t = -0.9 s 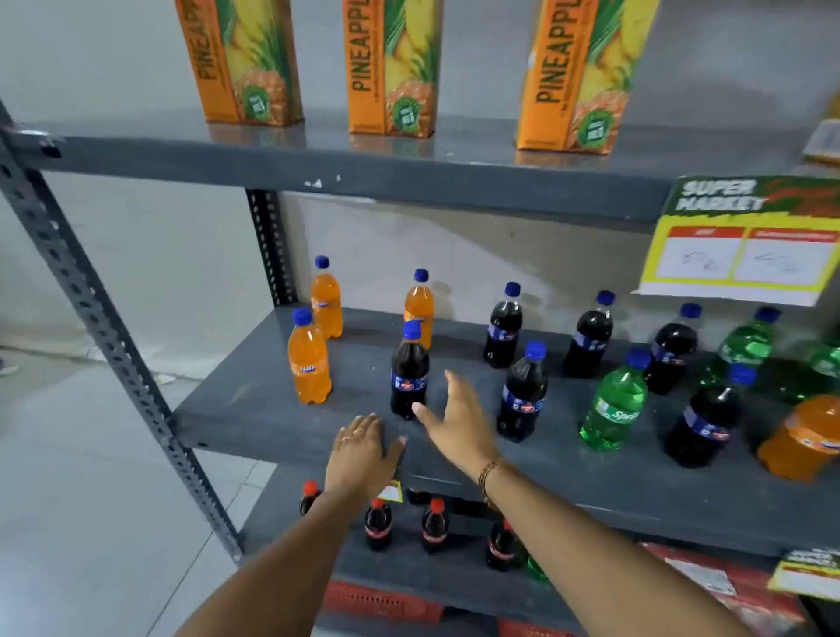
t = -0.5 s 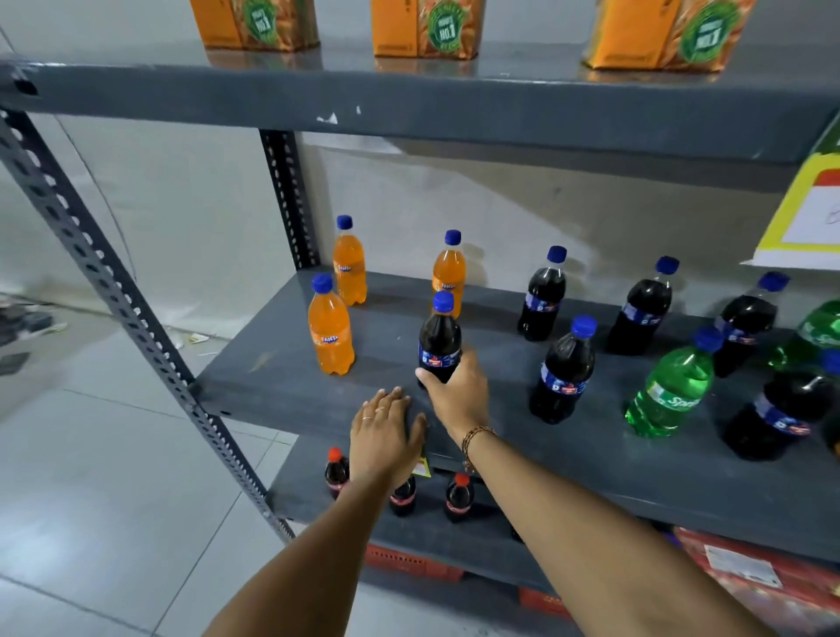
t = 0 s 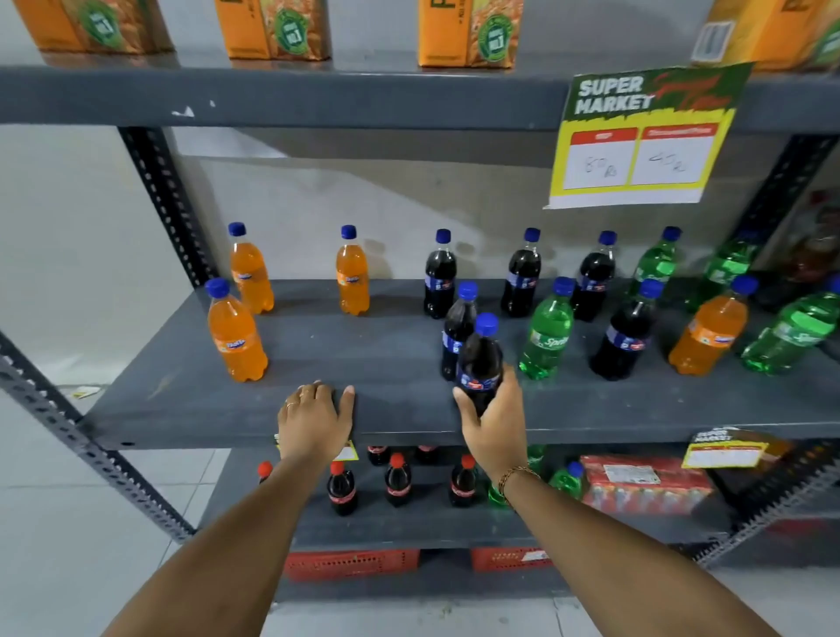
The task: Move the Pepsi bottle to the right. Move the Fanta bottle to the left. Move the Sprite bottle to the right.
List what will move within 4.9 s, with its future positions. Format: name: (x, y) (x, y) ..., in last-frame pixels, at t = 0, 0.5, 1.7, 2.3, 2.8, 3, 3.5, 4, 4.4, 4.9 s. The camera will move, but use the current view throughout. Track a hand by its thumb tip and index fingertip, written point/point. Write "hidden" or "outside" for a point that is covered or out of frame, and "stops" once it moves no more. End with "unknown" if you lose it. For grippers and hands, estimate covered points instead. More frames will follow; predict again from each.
Pepsi bottle with blue cap: (479, 368) (506, 353) stops
orange Fanta bottle: (710, 330) (710, 330) (704, 357) (392, 321) (357, 327) stops
green Sprite bottle: (547, 334) (547, 334) (547, 334) (547, 334) (547, 334) (547, 334) (547, 334) (582, 357) (684, 355) (705, 344)
left hand: (345, 389)/(327, 401) (443, 408)/(420, 405) (445, 410)/(420, 410) (341, 404)/(316, 407) (342, 405)/(324, 407) (342, 406)/(324, 412) (459, 408)/(432, 399) (463, 414)/(433, 394) (451, 422)/(420, 406) (461, 415)/(431, 399)
right hand: (457, 387)/(482, 367) (512, 373)/(544, 352) (658, 361)/(716, 364) (350, 349)/(395, 324) (325, 359)/(372, 336) (348, 346)/(391, 330) (536, 332)/(574, 327) (562, 376)/(586, 359) (661, 368)/(699, 362) (687, 347)/(749, 354)

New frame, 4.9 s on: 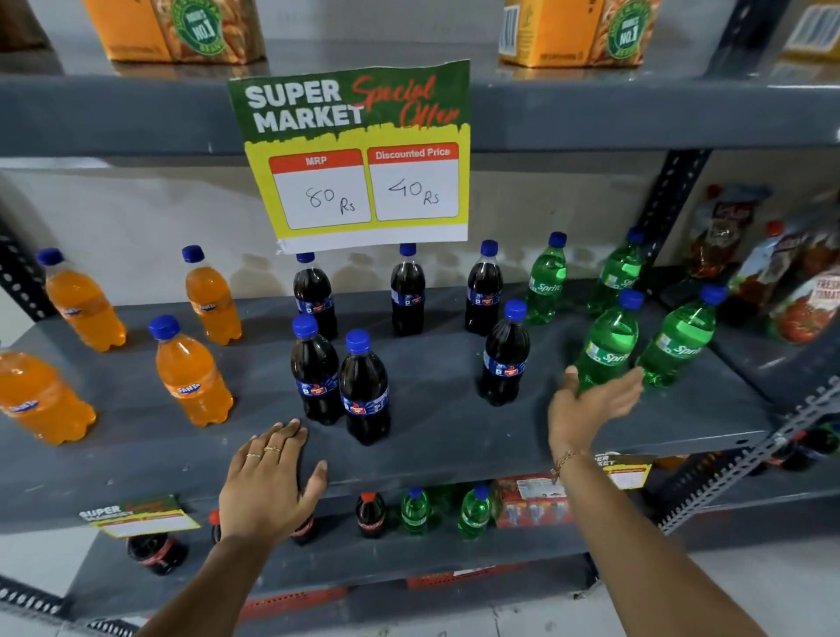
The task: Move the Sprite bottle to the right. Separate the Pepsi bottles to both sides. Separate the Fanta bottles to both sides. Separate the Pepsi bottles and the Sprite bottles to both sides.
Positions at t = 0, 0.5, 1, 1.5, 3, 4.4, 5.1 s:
Pepsi bottle with blue cap: (364, 391) (366, 387) (414, 360) stops
orange Fanta bottle: (192, 376) (192, 376) (192, 376) (192, 376) (168, 380) (189, 381) (189, 381)
green Sprite bottle: (608, 345) (608, 345) (608, 345) (608, 345) (608, 345) (594, 349) (577, 352)
left hand: (319, 464)/(296, 443) (331, 428)/(299, 423) (338, 410)/(313, 387) (335, 410)/(310, 385) (68, 424)/(44, 408) (520, 395)/(482, 355) (521, 397)/(484, 356)
right hand: (571, 366)/(633, 371) (341, 432)/(384, 386) (398, 399)/(438, 367) (403, 396)/(438, 371) (164, 422)/(190, 399) (572, 376)/(636, 362) (568, 383)/(615, 363)

